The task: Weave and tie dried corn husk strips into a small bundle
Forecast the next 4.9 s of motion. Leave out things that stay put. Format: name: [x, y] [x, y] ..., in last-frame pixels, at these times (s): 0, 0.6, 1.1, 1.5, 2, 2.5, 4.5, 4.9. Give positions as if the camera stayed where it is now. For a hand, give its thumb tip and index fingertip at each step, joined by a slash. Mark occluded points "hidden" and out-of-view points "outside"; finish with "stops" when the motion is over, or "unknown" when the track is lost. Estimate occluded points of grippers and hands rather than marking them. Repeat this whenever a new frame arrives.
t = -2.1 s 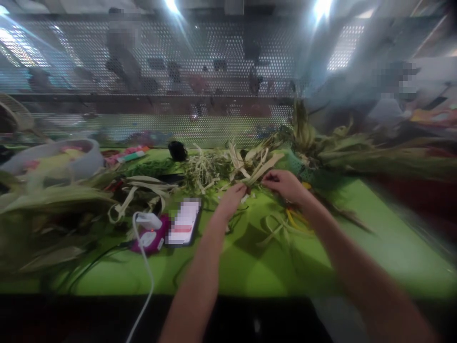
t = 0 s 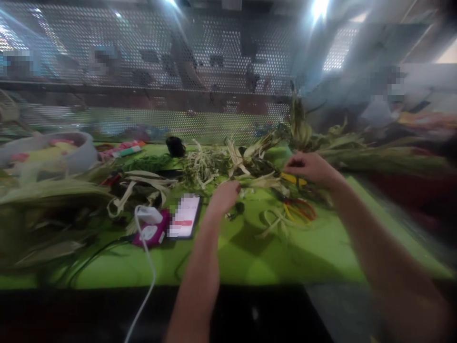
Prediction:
small pale corn husk bundle: [260, 181] [248, 188] [237, 190] [225, 194] [210, 159] [252, 143] [274, 163] [273, 175]
scissors with yellow-orange handles: [295, 207] [295, 207] [295, 207] [295, 207] [295, 207] hidden [337, 233] [333, 214]
left hand: [238, 191]/[240, 195] [228, 195]/[230, 203] [216, 200]/[216, 208] [198, 205]/[196, 215] [197, 181]/[200, 187] [234, 156]/[231, 169] [260, 175]/[259, 185] [254, 187]/[257, 194]
right hand: [283, 170]/[286, 171] [300, 157]/[296, 154] [299, 168]/[311, 146] [310, 167]/[321, 151] [304, 195]/[296, 192] unknown

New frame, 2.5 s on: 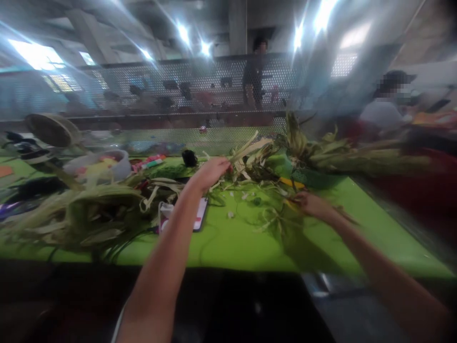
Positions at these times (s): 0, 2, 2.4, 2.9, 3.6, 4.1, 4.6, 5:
small pale corn husk bundle: [244, 152] [266, 167] [267, 177] [277, 203] [261, 165] [269, 187] [274, 172] [269, 179]
scissors with yellow-orange handles: hidden [314, 221] [312, 207] stops
left hand: [231, 162]/[229, 172] [254, 177]/[254, 186] [252, 189]/[255, 195] [257, 201]/[260, 208] [251, 183]/[252, 190] [253, 191]/[254, 197] [257, 188]/[259, 195] [253, 188]/[254, 195]

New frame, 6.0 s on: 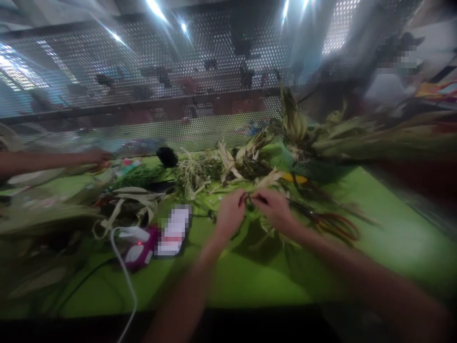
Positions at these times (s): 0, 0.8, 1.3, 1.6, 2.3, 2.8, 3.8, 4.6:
small pale corn husk bundle: [266, 182] [268, 177] [273, 184] [282, 207] [264, 177] [273, 173] [266, 178] [257, 206]
left hand: [245, 196]/[248, 201] [249, 192]/[250, 198] [248, 198]/[251, 198] [257, 205]/[259, 208] [246, 194]/[249, 190] [257, 200]/[259, 196] [252, 196]/[252, 202] [257, 204]/[257, 205]
right hand: [253, 200]/[254, 205] [253, 194]/[253, 192] [257, 198]/[256, 204] [263, 201]/[262, 201] [253, 192]/[257, 200] [263, 190]/[271, 197] [258, 200]/[257, 201] [264, 204]/[262, 204]

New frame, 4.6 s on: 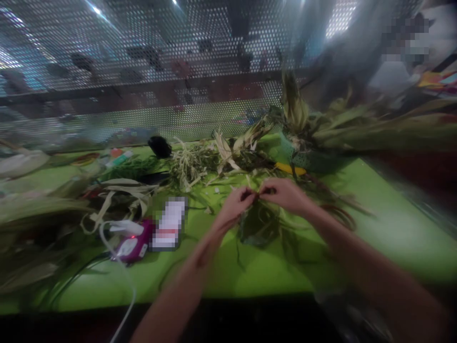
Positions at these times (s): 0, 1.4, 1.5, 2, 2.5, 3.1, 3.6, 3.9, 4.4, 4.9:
small pale corn husk bundle: [255, 198] [253, 199] [253, 198] [257, 186] [255, 186] [254, 194] [254, 192] [254, 188] stops
right hand: [262, 196]/[259, 196] [258, 196]/[256, 197] [259, 197]/[256, 195] [259, 198]/[257, 198] [258, 197]/[253, 193] [261, 194]/[253, 189] [259, 196]/[254, 191] [259, 192]/[256, 189] [257, 191]/[259, 188] [254, 192]/[258, 193]

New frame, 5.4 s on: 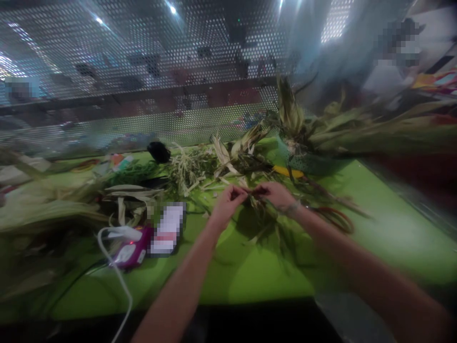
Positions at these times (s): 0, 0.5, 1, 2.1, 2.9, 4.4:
small pale corn husk bundle: [248, 189] [245, 187] [247, 185] [244, 185] [249, 179] [246, 191]
left hand: [247, 194]/[243, 195] [246, 196]/[243, 195] [250, 203]/[250, 199] [246, 202]/[246, 198] [246, 195]/[249, 194] [244, 191]/[241, 194]

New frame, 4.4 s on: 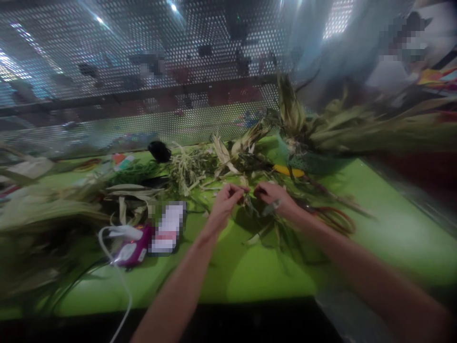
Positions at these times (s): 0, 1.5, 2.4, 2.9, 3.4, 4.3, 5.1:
small pale corn husk bundle: [246, 191] [246, 175] [237, 170] [230, 167] [227, 166] [223, 164] [249, 164]
scissors with yellow-orange handles: [326, 217] [326, 217] [326, 217] [326, 217] [313, 220] [278, 227] [308, 227]
left hand: [244, 191]/[241, 193] [250, 201]/[243, 188] [250, 194]/[247, 198] [244, 190]/[242, 192] [243, 189]/[241, 191] [240, 188]/[241, 191] [248, 194]/[242, 194]
right hand: [259, 194]/[256, 196] [251, 197]/[254, 194] [253, 193]/[257, 191] [303, 198]/[299, 193] unknown

